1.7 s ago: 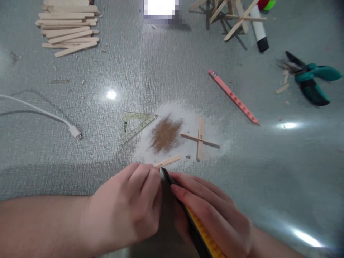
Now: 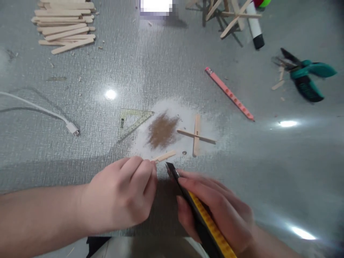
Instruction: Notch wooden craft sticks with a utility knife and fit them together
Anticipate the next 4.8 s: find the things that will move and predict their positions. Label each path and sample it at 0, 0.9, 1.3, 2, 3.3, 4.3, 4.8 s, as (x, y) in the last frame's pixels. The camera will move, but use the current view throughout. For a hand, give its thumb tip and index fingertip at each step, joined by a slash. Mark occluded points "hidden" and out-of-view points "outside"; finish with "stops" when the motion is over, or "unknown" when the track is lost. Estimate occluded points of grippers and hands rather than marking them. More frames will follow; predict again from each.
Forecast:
yellow and black utility knife: (198, 215) (189, 206) (189, 202) (184, 199) (183, 204) (186, 210) (186, 210)
single notched wooden craft stick: (156, 161) (157, 155) stops
left hand: (152, 177)/(152, 178) (151, 174)/(154, 168) (150, 170)/(154, 169) (151, 170)/(154, 165) (153, 164)/(147, 179) (150, 163)/(146, 176) (147, 159)/(144, 176)
right hand: (183, 190)/(178, 180) (178, 183)/(170, 178) (178, 182)/(171, 176) (181, 181)/(169, 178) (175, 183)/(164, 178) (171, 181)/(161, 189) (166, 179)/(162, 188)

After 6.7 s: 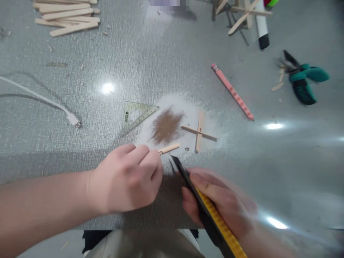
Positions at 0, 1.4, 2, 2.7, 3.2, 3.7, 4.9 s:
yellow and black utility knife: (206, 211) (190, 205) (186, 207) (193, 212) (242, 216) (214, 239) (186, 190)
single notched wooden craft stick: (161, 151) (164, 149) (162, 151) (163, 147) (163, 150) (162, 150) (161, 141)
left hand: (157, 160)/(146, 178) (152, 155)/(148, 169) (153, 154)/(149, 172) (151, 150)/(145, 166) (150, 151)/(150, 155) (149, 150)/(144, 157) (151, 145)/(144, 151)
right hand: (181, 187)/(181, 183) (171, 167)/(181, 196) (173, 173)/(176, 197) (177, 182)/(172, 197) (226, 187)/(218, 169) outside/(195, 181) (182, 191)/(178, 165)

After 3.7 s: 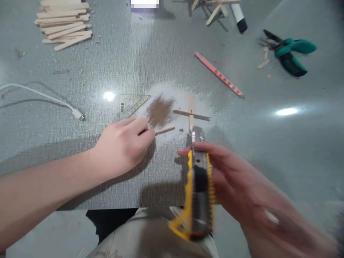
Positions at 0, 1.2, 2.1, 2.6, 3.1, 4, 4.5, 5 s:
yellow and black utility knife: (198, 185) (178, 157) (175, 159) (180, 158) (207, 146) (248, 127) stops
single notched wooden craft stick: (156, 133) (155, 126) (155, 126) (155, 126) (159, 126) (166, 144) (162, 138) (162, 137)
left hand: (145, 134)/(142, 142) (146, 130)/(142, 138) (144, 129)/(145, 135) (146, 128)/(144, 136) (150, 129)/(154, 129) (156, 150)/(159, 150) (154, 141)/(151, 141) (161, 144)/(165, 132)
right hand: (244, 199)/(185, 152) (178, 165)/(171, 142) (174, 163)/(163, 146) (180, 162)/(172, 142) unknown

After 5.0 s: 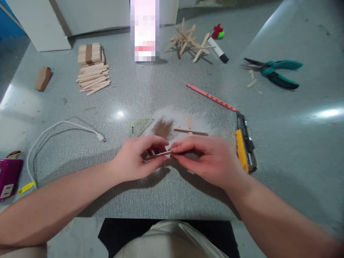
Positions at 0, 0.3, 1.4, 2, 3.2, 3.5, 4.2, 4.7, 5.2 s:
single notched wooden craft stick: (167, 153) (165, 149) (166, 147) (163, 152) (163, 152) (162, 154) (167, 147) stops
cross of two joined craft sticks: (190, 132) (190, 132) (190, 132) (187, 132) (183, 132) (188, 129) (180, 134) (184, 134) (183, 135)
left hand: (166, 158)/(167, 148) (161, 151)/(161, 142) (132, 117)/(131, 111) (168, 134)/(163, 126) (162, 147)/(160, 135) (162, 155)/(160, 143) (169, 153)/(165, 133) (168, 145)/(166, 138) (167, 149)/(166, 144)
right hand: (173, 155)/(170, 157) (171, 152)/(169, 155) (175, 147)/(175, 150) (196, 132)/(190, 135) (190, 133)/(184, 136) (196, 129)/(193, 132) (190, 136)/(183, 138) (191, 135)/(189, 142) (188, 136)/(189, 143)

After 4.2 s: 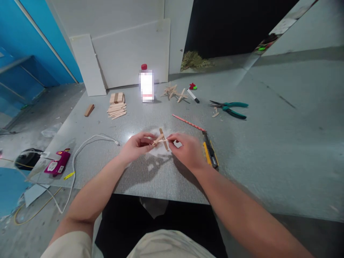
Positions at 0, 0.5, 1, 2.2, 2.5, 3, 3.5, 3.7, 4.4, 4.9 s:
single notched wooden craft stick: (154, 143) (157, 145) (156, 146) (147, 140) (154, 146) (158, 154) (155, 149) (156, 148) (159, 148) (157, 146)
cross of two joined craft sticks: (164, 140) (165, 139) (165, 140) (169, 150) (173, 151) (171, 152) (171, 148) stops
left hand: (156, 147)/(156, 139) (157, 146)/(158, 144) (157, 148)/(157, 147) (150, 140)/(150, 138) (159, 151)/(158, 146) (162, 159)/(160, 154) (157, 153)/(157, 147) (158, 153)/(157, 147) (161, 153)/(160, 150) (156, 145)/(157, 146)
right hand: (171, 142)/(166, 142) (169, 140)/(168, 144) (168, 141)/(169, 145) (167, 145)/(170, 148) (169, 147)/(171, 146) (165, 145)/(161, 140) (169, 144)/(162, 134) stops

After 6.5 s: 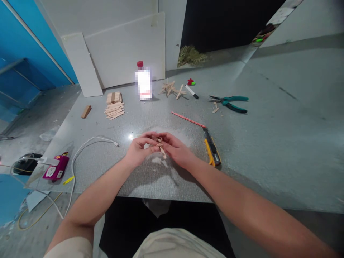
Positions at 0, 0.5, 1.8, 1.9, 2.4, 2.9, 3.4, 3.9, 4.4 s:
single notched wooden craft stick: (157, 143) (158, 146) (151, 153) (149, 157) (150, 158) (154, 160) (158, 145) stops
cross of two joined craft sticks: (162, 147) (162, 150) (151, 156) (152, 156) (153, 157) (155, 160) (158, 145) stops
left hand: (159, 148)/(158, 145) (157, 148)/(159, 143) (146, 146)/(151, 140) (147, 147)/(153, 142) (149, 147)/(154, 142) (153, 150)/(158, 146) (156, 145)/(157, 142) (156, 147)/(157, 145) (155, 148)/(157, 145)
right hand: (158, 142)/(156, 138) (156, 144)/(155, 139) (159, 150)/(157, 153) (159, 151)/(157, 154) (158, 154)/(156, 155) (157, 158)/(158, 157) (164, 146)/(163, 146) (165, 148)/(161, 150) (165, 147)/(161, 149)

